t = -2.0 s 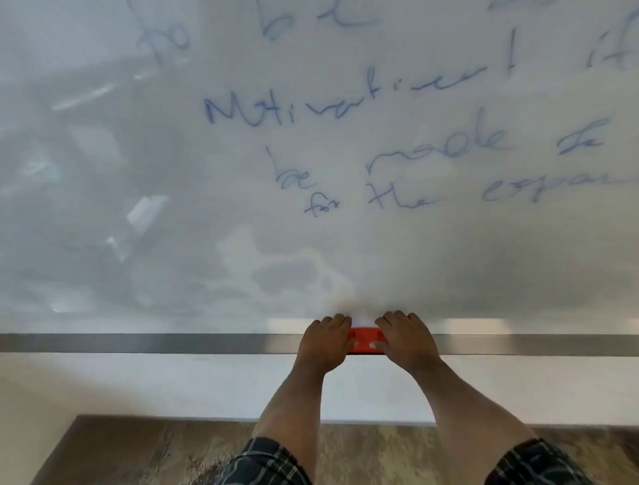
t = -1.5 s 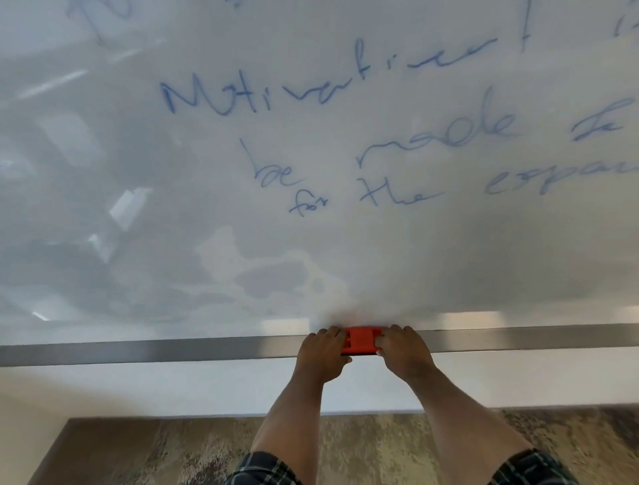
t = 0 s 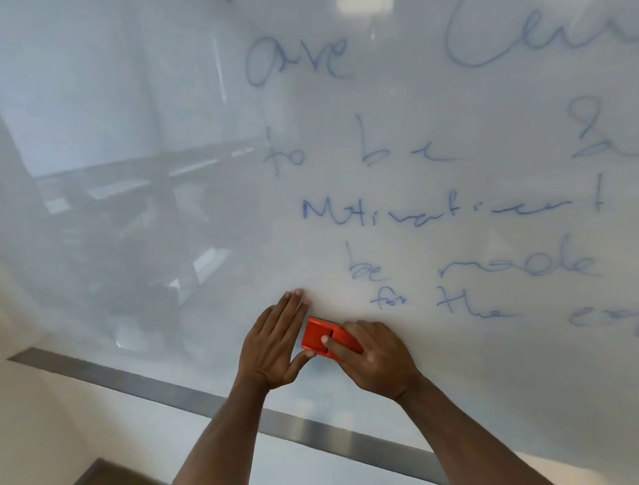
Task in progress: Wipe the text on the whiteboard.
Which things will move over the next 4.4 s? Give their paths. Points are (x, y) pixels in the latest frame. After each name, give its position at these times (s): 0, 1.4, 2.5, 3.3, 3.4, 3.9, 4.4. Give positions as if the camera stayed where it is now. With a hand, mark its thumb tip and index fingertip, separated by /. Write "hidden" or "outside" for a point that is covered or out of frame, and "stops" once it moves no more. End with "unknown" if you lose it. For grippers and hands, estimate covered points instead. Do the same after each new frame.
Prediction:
red whiteboard eraser: (334, 340) outside outside outside outside outside outside
left hand: (315, 343)/(304, 300) (203, 18)/outside (195, 47)/outside (193, 52)/outside (195, 48)/outside outside outside
right hand: (337, 346)/(325, 331) outside outside outside outside outside outside

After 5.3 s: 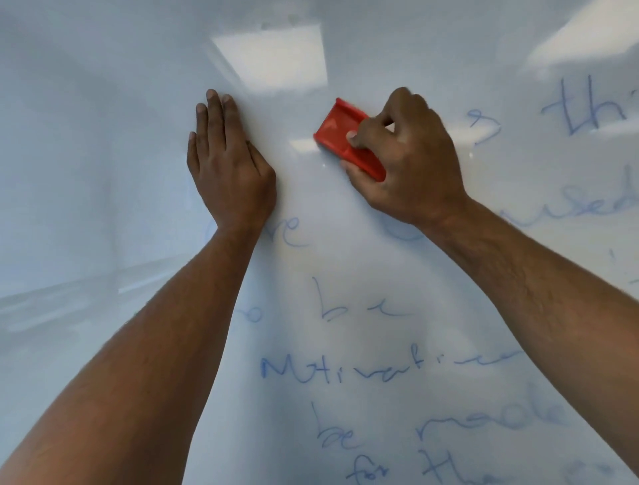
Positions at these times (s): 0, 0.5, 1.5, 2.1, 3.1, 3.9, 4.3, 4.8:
red whiteboard eraser: (356, 140) (387, 123) (423, 118) (450, 120) (443, 140) (500, 122) (555, 118) (561, 110)
left hand: (233, 143)/(215, 95) (250, 149)/(263, 93) (317, 114)/(295, 55) (304, 132)/(312, 72) (353, 141)/(339, 78) (443, 133)/(452, 68) (451, 131)/(460, 66) (476, 126)/(487, 62)
right hand: (354, 155)/(370, 135) (379, 142)/(400, 114) (414, 134)/(458, 73) (440, 133)/(486, 78) (437, 148)/(453, 90) (497, 129)/(540, 75) (551, 126)/(599, 69) (555, 120)/(607, 62)

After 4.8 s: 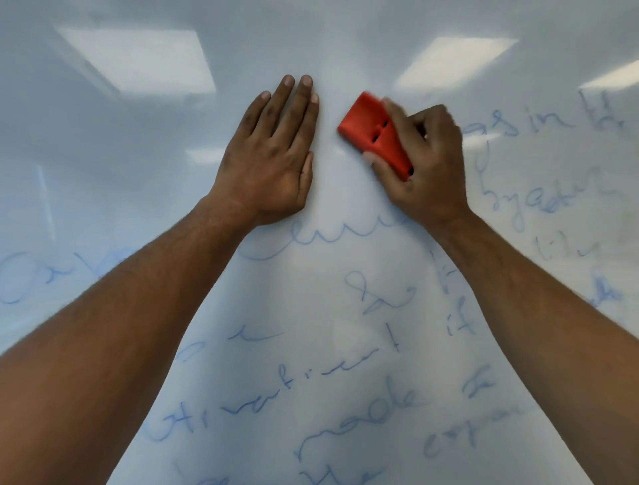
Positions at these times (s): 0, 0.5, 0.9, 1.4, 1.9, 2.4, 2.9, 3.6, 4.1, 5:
red whiteboard eraser: (377, 135) (441, 115) (431, 138) (460, 123) (438, 156) (492, 128) (505, 127) (563, 126) (573, 118) (588, 122)
left hand: (307, 148)/(310, 88) (340, 147)/(332, 90) (358, 148)/(361, 93) (358, 149)/(363, 96) (365, 152)/(372, 97) (379, 151)/(385, 100) (413, 149)/(423, 98) (446, 146)/(453, 98) (456, 150)/(468, 97) (474, 153)/(488, 101)
right hand: (373, 143)/(402, 97) (425, 123)/(471, 90) (423, 146)/(461, 108) (446, 130)/(491, 101) (440, 165)/(467, 122) (483, 141)/(526, 101) (497, 142)/(531, 99) (549, 142)/(590, 105) (560, 138)/(601, 96) (578, 140)/(619, 99)

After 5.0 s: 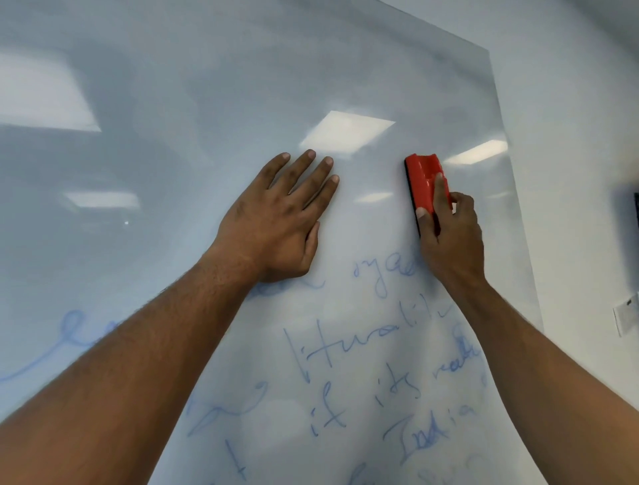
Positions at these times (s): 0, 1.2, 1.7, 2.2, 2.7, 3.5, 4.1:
red whiteboard eraser: (428, 192) (418, 169) (411, 212) (449, 257) (440, 273) (385, 281) (470, 306)
left hand: (323, 219)/(334, 167) (330, 215)/(344, 170) (339, 219)/(355, 172) (339, 218)/(352, 175) (342, 219)/(355, 173) (342, 219)/(355, 173) (338, 236)/(353, 192)
right hand: (423, 208)/(447, 175) (413, 188)/(435, 150) (409, 233)/(428, 194) (438, 271)/(466, 245) (425, 284)/(449, 261) (372, 299)/(394, 262) (459, 299)/(488, 294)

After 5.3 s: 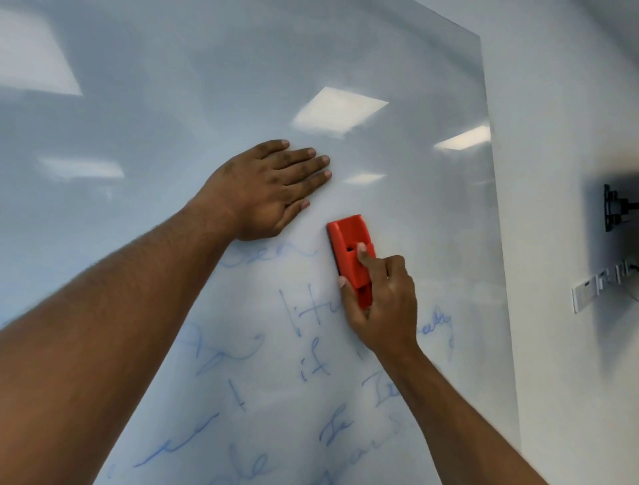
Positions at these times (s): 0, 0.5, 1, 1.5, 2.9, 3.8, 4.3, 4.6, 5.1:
red whiteboard eraser: (353, 259) (364, 252) (329, 255) (325, 247) (292, 248) (151, 311) (124, 305) (110, 320) (31, 367)
left hand: (306, 190)/(331, 165) (278, 201)/(307, 168) (245, 203)/(278, 167) (240, 201)/(271, 165) (207, 201)/(246, 165) (137, 185)/(176, 142) (136, 186)/(173, 143) (111, 175)/(151, 137) (81, 177)/(114, 121)
right hand: (346, 275)/(368, 241) (350, 252)/(377, 238) (311, 257)/(339, 243) (310, 240)/(333, 230) (276, 254)/(298, 233) (149, 324)/(156, 285) (111, 319)/(122, 279) (99, 335)/(107, 293) (51, 381)/(15, 347)

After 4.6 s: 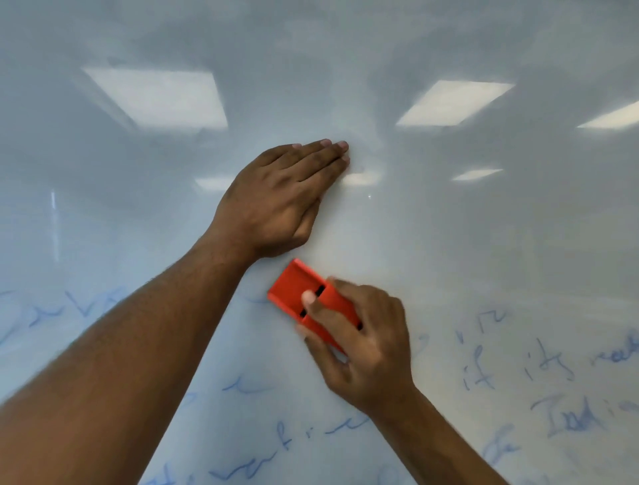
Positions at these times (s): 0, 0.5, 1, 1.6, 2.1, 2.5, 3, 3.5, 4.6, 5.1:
red whiteboard eraser: (316, 306) (266, 336) (279, 293) (207, 314) (231, 294) (221, 286) (181, 292) (84, 347) (43, 308) outside
left hand: (312, 186)/(340, 151) (294, 190)/(315, 142) (282, 191)/(305, 147) (234, 169)/(236, 110) (198, 172)/(204, 122) (176, 189)/(186, 132) (105, 178)/(103, 119) (20, 186)/(11, 109) (10, 190)/(25, 117) (17, 191)/(26, 120)
right hand: (306, 317)/(315, 283) (274, 350)/(260, 320) (287, 312)/(276, 276) (228, 335)/(204, 296) (240, 319)/(234, 275) (228, 313)/(215, 268) (195, 325)/(172, 288) (132, 368)/(83, 333) (106, 330)/(47, 290) (64, 362)/outside

